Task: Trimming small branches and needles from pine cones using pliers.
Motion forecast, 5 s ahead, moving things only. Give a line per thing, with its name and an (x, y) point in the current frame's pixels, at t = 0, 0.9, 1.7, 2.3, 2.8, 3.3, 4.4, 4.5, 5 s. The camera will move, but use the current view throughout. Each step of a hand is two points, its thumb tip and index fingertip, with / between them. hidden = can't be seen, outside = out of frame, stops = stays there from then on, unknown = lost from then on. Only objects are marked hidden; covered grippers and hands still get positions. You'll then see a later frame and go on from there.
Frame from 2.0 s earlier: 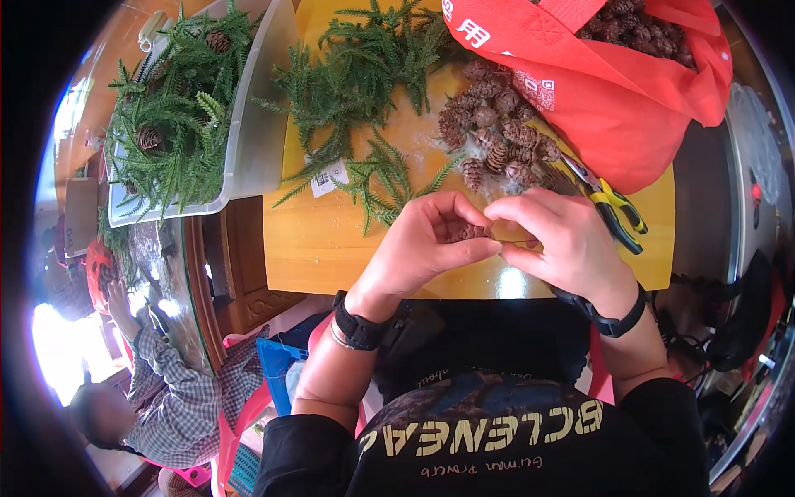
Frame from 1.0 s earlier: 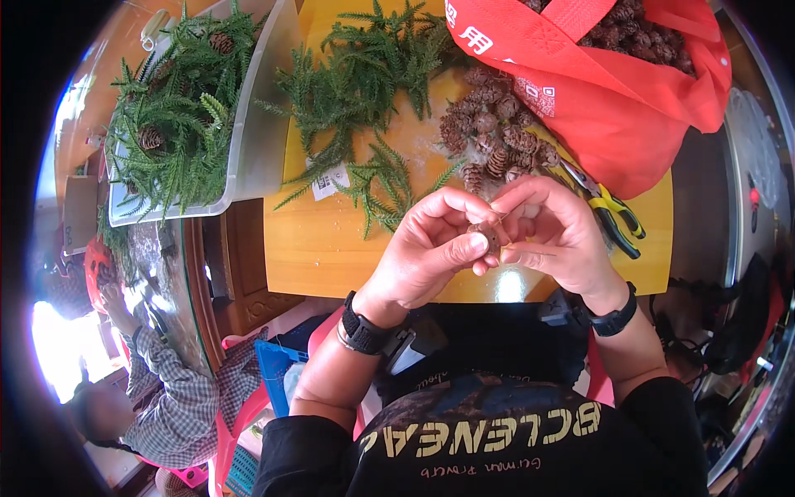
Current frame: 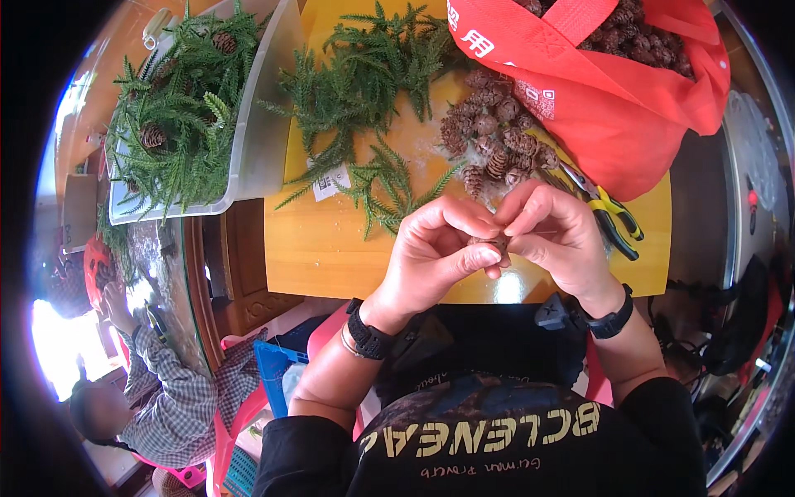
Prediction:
small pine cone with wire: (494, 246) (494, 238) (478, 232) (472, 220) (467, 222) (477, 218) (474, 214) (476, 213) (481, 217)
yellow and black pliers: (604, 204) (604, 204) (599, 204) (627, 229) (567, 254) (579, 252) (550, 247) (552, 252) (551, 259)
left hand: (491, 257)/(487, 233) (483, 245)/(477, 229) (456, 222)/(464, 210) (449, 217)/(455, 190) (446, 220)/(447, 200) (466, 219)/(461, 206) (467, 220)/(455, 207) (468, 220)/(455, 209) (474, 222)/(462, 212)
right hand: (511, 246)/(518, 238) (503, 247)/(518, 241) (606, 236)/(618, 197) (637, 261)/(658, 261) (585, 292)/(609, 283) (592, 278)/(620, 280) (565, 286)/(561, 261) (564, 290)/(556, 259) (563, 285)/(583, 281)

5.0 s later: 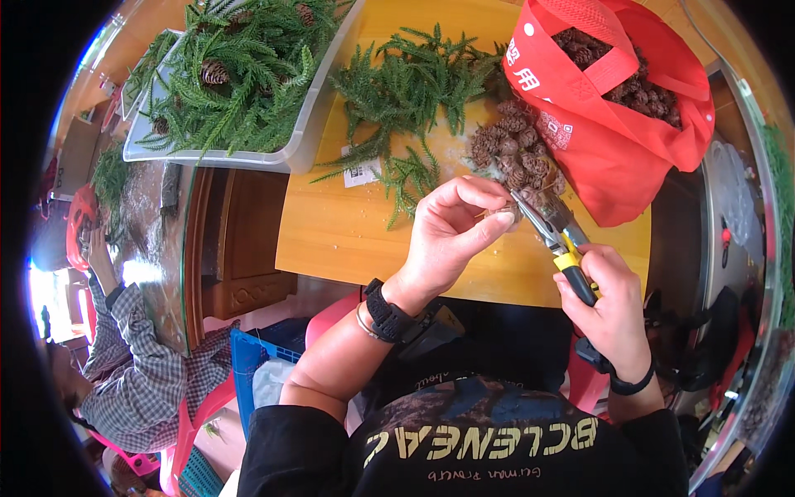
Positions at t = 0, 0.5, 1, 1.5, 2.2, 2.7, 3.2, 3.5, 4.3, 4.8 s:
small pine cone with wire: (509, 215) (508, 215) (509, 219) (506, 216) (504, 209) (495, 212) (493, 195) (510, 210) (533, 216) (536, 219)
yellow and black pliers: (562, 255) (572, 253) (566, 257) (562, 254) (559, 249) (558, 252) (607, 219) (588, 222) (596, 226) (596, 226)
green pine sprig: (409, 178) (409, 178) (409, 178) (409, 178) (409, 178) (409, 178) (409, 178) (409, 178) (389, 188) (397, 191)
left hand: (502, 219)/(495, 209) (497, 212)/(496, 202) (500, 219)/(499, 205) (496, 205)/(500, 202) (502, 212)/(497, 201) (502, 224)/(497, 213) (494, 200)/(491, 172) (509, 217)/(510, 192) (486, 229)/(479, 189) (485, 235)/(478, 193)
right hand: (565, 283)/(582, 280) (577, 287)/(579, 280) (572, 284)/(591, 291) (568, 278)/(586, 281) (564, 274)/(578, 277) (564, 277)/(578, 279) (605, 249)/(623, 250) (591, 252)/(608, 240) (547, 208)/(529, 196) (543, 211)/(526, 199)

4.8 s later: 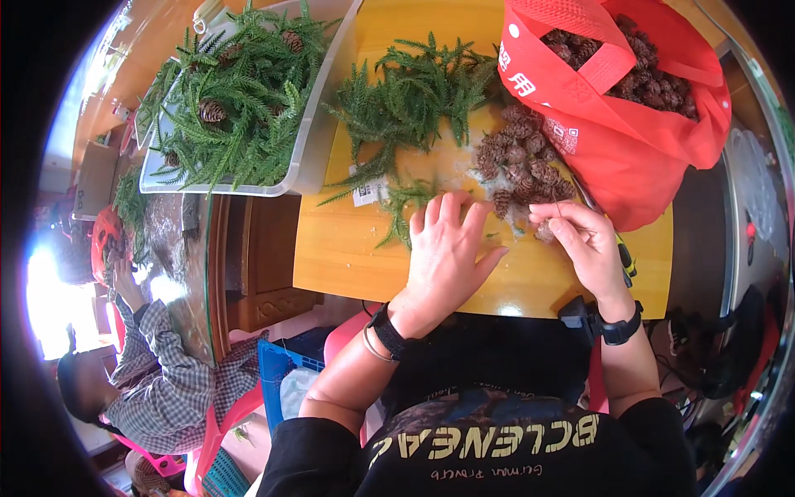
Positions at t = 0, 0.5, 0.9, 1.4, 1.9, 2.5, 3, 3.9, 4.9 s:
small pine cone with wire: (545, 230) (535, 246) (529, 264) hidden hidden hidden hidden (518, 255) (534, 246)
green pine sprig: (404, 207) (489, 230) (504, 227) (501, 235) (502, 237) (496, 241) (498, 226) (499, 226) (506, 243)
left hand: (495, 247)/(486, 205) (492, 238)/(450, 187) (491, 226)/(470, 170) (503, 239)/(503, 203) (490, 229)/(486, 209) (520, 266)/(487, 226) (483, 228)/(476, 213) (481, 224)/(474, 212) (510, 246)/(505, 233)
right hand: (552, 221)/(535, 209) (549, 232)/(530, 236) (528, 256)/(514, 248) (525, 266)/(515, 258) (527, 267)/(517, 259) (523, 269)/(514, 256) (536, 255)/(526, 241) (516, 270)/(522, 247) (523, 264)/(530, 219)

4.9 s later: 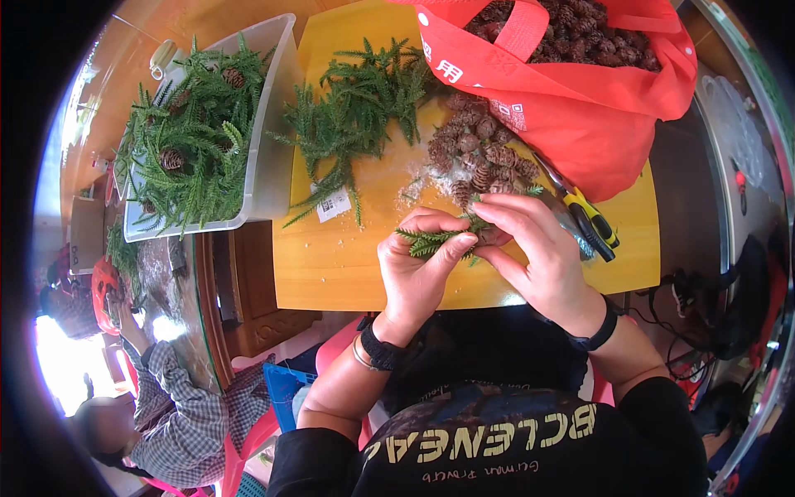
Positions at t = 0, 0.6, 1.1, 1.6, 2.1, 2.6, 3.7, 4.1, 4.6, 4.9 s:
green pine sprig: (457, 236) (457, 236) (463, 237) (465, 238) (470, 241) (479, 241) (486, 259) (482, 256) (479, 242) (474, 235)
left hand: (471, 237)/(462, 225) (470, 237)/(463, 225) (480, 243)/(469, 226) (481, 248)/(467, 228) (473, 248)/(464, 233) (470, 249)/(464, 232) (492, 268)/(486, 254) (488, 263)/(481, 250) (479, 252)/(473, 241) (472, 247)/(467, 236)
right hand: (487, 254)/(482, 207) (484, 256)/(484, 212) (490, 249)/(492, 210) (496, 246)/(493, 201) (519, 229)/(495, 199) (500, 244)/(499, 216) (509, 263)/(504, 241) (504, 258)/(511, 244) (496, 248)/(511, 238) (492, 240)/(511, 232)

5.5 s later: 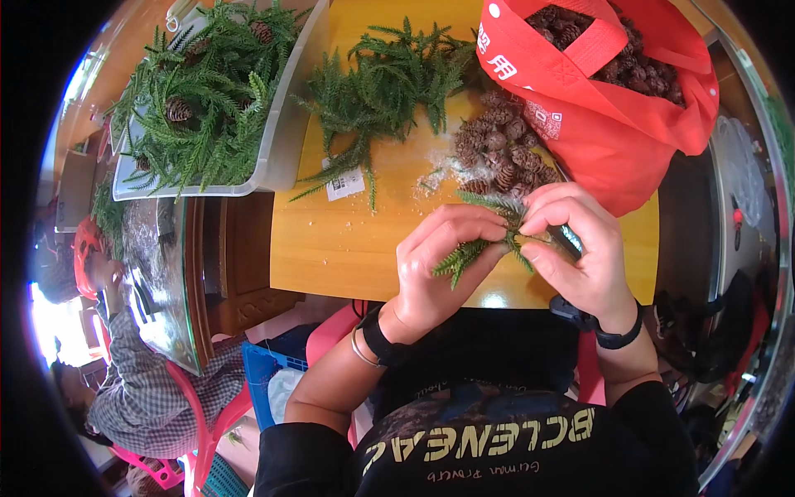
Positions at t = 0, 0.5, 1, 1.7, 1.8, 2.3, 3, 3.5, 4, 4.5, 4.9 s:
small pine cone with wire: hidden hidden hidden (492, 268) (489, 275) (467, 279) (461, 281) (469, 282) (472, 272) (474, 263) (476, 256)
yellow and black pliers: hidden hidden hidden (586, 214) (584, 214) (603, 257) (562, 264) (564, 264) (576, 262) (568, 279) (591, 204)
green pine sprig: (501, 236) (496, 243) (500, 243) (509, 258) (509, 262) (482, 278) (478, 282) (486, 280) (489, 255) (498, 231) (492, 236)
left hand: (498, 245)/(495, 232) (501, 249)/(496, 235) (499, 248)/(497, 233) (488, 251)/(489, 219) (487, 260)/(494, 226) (474, 252)/(479, 244) (468, 250)/(479, 243) (474, 256)/(477, 250) (496, 262)/(480, 239) (486, 249)/(489, 249) (481, 236)/(476, 197)
right hand: (524, 243)/(538, 230) (529, 241)/(533, 232) (534, 241)/(534, 226) (589, 238)/(604, 211) (590, 239)/(602, 216) (608, 296)/(623, 288) (570, 296)/(579, 283) (571, 291)/(585, 281) (584, 289)/(604, 285) (577, 313)/(596, 309) (595, 235)/(609, 229)

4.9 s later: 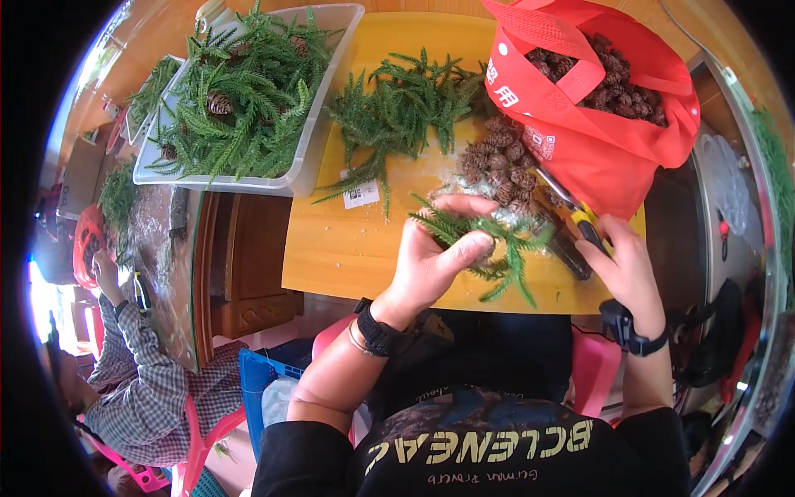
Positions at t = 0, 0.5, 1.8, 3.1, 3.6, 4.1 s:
small pine cone with wire: (481, 257) (484, 275) (492, 284) (501, 280) (494, 288) (502, 283)
yellow and black pliers: (581, 217) (537, 184) stops
green pine sprig: (494, 240) (500, 264) (507, 278) (515, 273) (507, 287) (514, 277)
left hand: (485, 239)/(481, 206) (485, 266)/(490, 236) (497, 269)/(503, 256) (515, 268)/(510, 251) (504, 263)/(514, 261) (517, 271)/(513, 255)
right hand: (585, 245)/(598, 240) (557, 240)/(557, 213) (537, 264)/(533, 249) (545, 257)/(547, 233) (552, 261)/(557, 257) (551, 262)/(555, 245)

